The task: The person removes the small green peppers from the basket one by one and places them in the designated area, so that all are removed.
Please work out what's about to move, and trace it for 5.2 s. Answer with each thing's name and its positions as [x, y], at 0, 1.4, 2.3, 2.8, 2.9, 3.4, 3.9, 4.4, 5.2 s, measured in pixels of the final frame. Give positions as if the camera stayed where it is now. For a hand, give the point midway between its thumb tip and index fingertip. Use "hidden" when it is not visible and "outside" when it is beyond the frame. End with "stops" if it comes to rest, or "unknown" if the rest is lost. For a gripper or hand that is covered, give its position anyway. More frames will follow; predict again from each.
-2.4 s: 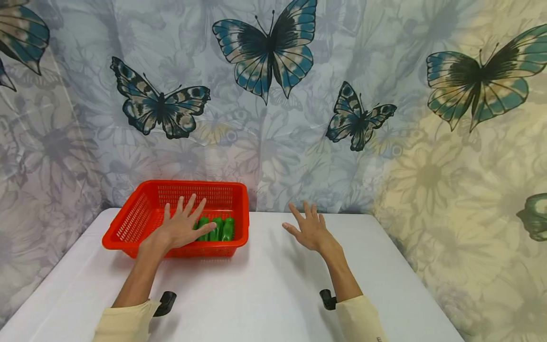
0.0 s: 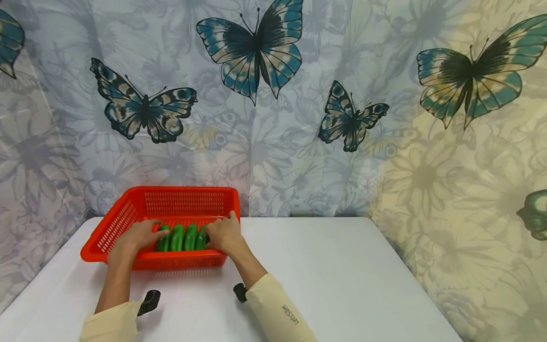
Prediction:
green pepper: hidden [214, 207] [261, 209] [263, 239] stops
right hand: [215, 245] [219, 217] [273, 210] [275, 236] [276, 239] [277, 242] [278, 240] [270, 218] [211, 231]

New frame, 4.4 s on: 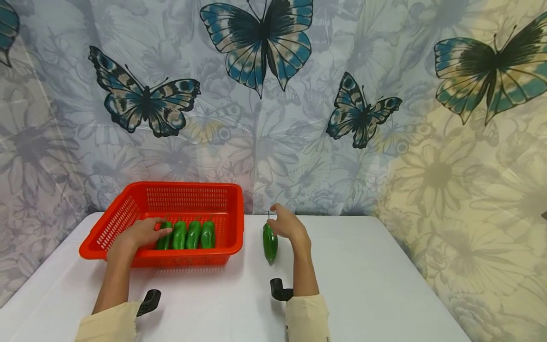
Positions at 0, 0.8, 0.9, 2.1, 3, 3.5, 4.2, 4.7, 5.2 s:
green pepper: [208, 236] [208, 236] hidden hidden [228, 202] [249, 201] [285, 214] [288, 240] [284, 245]
right hand: [275, 216] [214, 229] [213, 234] [214, 239] [241, 212] [261, 210] [296, 215] [299, 237] [294, 241]

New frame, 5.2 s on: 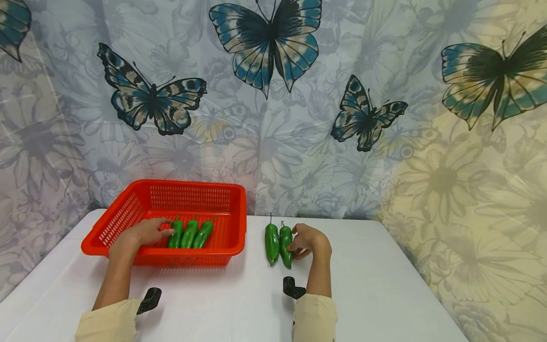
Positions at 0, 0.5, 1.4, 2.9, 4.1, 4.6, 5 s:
right hand: [297, 243] [295, 242] [296, 240] [204, 222] [203, 245] [207, 240] [208, 230]

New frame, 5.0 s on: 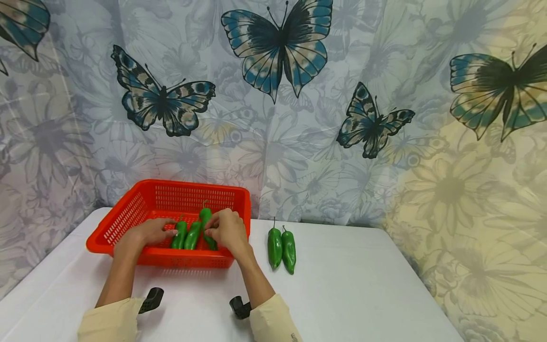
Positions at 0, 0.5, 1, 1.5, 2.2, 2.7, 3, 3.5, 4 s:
green pepper: [208, 227] [215, 213] [236, 208] [265, 208] [303, 233] [300, 249] stops
right hand: [212, 232] [228, 213] [250, 209] [279, 209] [317, 232] [315, 248] [313, 249] [311, 240] [273, 213]

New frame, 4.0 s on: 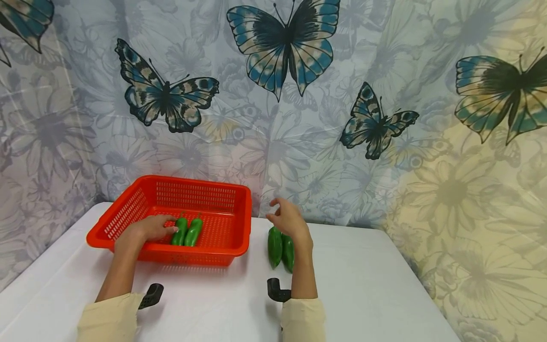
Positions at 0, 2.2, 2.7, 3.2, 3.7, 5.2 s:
green pepper: [194, 233] [202, 233] [214, 213] [248, 206] [292, 213] [313, 248]
right hand: [274, 212] [212, 243] [226, 219] [259, 208] [307, 216] [327, 246]

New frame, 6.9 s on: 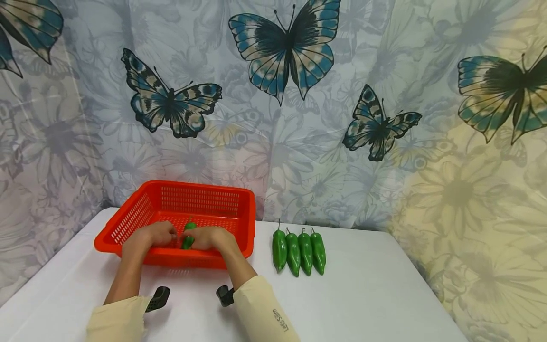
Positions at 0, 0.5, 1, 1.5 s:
green pepper: [188, 237] [199, 232] [214, 216] [264, 205]
right hand: [191, 247] [201, 242] [216, 218] [268, 204]

